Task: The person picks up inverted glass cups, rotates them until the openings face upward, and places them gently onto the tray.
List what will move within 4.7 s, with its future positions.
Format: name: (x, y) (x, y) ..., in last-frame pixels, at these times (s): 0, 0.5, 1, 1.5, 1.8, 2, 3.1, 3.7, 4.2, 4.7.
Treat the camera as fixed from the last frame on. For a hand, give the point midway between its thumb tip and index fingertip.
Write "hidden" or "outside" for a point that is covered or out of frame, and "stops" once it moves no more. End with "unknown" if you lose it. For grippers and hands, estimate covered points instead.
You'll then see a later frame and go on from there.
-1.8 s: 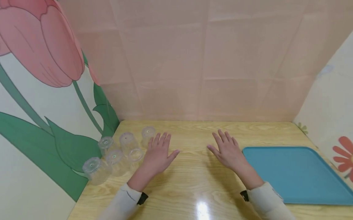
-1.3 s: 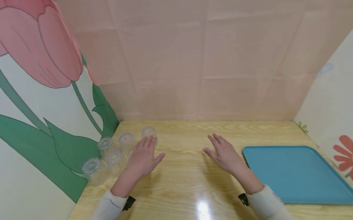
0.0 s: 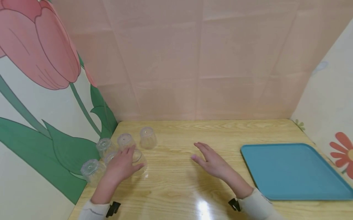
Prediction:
clear glass cup: (138, 164) (138, 164) (138, 163) (142, 162) (147, 159) (151, 156) (168, 143) (174, 142) (176, 142) (180, 142)
left hand: (145, 155) (142, 157) (142, 158) (144, 154) (152, 153) (155, 151) (168, 142) (171, 142) (175, 144) (176, 145)
right hand: (199, 149) (194, 151) (189, 154) (187, 155) (185, 156) (185, 155) (186, 143) (186, 142) (189, 142) (195, 142)

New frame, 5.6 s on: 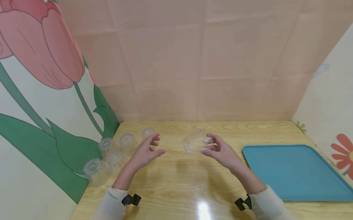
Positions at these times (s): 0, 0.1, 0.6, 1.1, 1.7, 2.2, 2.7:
clear glass cup: (196, 142) (197, 142) (211, 143) (224, 144) (238, 146) (247, 147) (264, 147)
left hand: (169, 142) (169, 141) (167, 138) (166, 135) (162, 131) (160, 130) (157, 131)
right hand: (211, 142) (213, 142) (226, 143) (238, 144) (252, 145) (262, 146) (280, 145)

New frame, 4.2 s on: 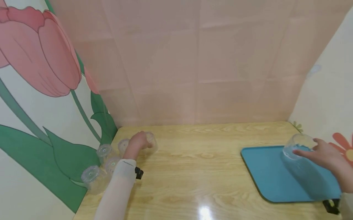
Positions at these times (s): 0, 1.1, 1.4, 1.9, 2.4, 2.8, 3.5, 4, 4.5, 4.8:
clear glass cup: (299, 147) (306, 146) (306, 146) (307, 147) (307, 146) (309, 146) stops
clear glass cup: (150, 142) (150, 142) (150, 142) (150, 142) (150, 142) (150, 142) (150, 143) (153, 143) (157, 143) (160, 144)
left hand: (155, 141) (154, 141) (154, 141) (155, 141) (154, 141) (155, 140) (155, 141) (158, 141) (161, 142) (163, 142)
right hand: (315, 145) (320, 146) (321, 145) (320, 145) (321, 144) (320, 144) (323, 142) (298, 139) (273, 142) (263, 145)

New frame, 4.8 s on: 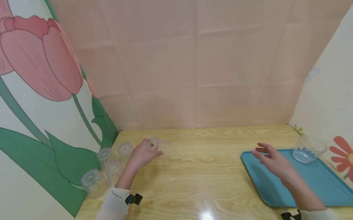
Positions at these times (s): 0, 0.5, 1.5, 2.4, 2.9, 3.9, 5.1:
clear glass cup: (159, 147) (166, 149) (175, 154) (186, 158) (190, 160) (196, 160) (198, 158)
left hand: (162, 145) (167, 148) (176, 154) (185, 158) (189, 159) (195, 161) (199, 161)
right hand: (262, 148) (250, 150) (235, 154) (223, 158) (218, 160) (213, 162) (212, 160)

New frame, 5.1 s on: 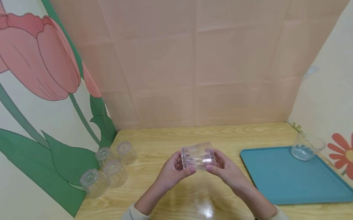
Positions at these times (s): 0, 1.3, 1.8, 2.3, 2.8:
clear glass cup: (198, 157) (219, 162) (233, 162) (247, 161) (258, 160)
left hand: (199, 160) (190, 162) (180, 160) (172, 158) (163, 157)
right hand: (212, 158) (229, 161) (243, 161) (255, 159) (267, 158)

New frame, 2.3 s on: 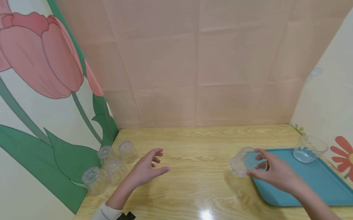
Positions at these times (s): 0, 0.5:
clear glass cup: (248, 162) (259, 162)
left hand: (173, 158) (164, 156)
right hand: (257, 161) (269, 160)

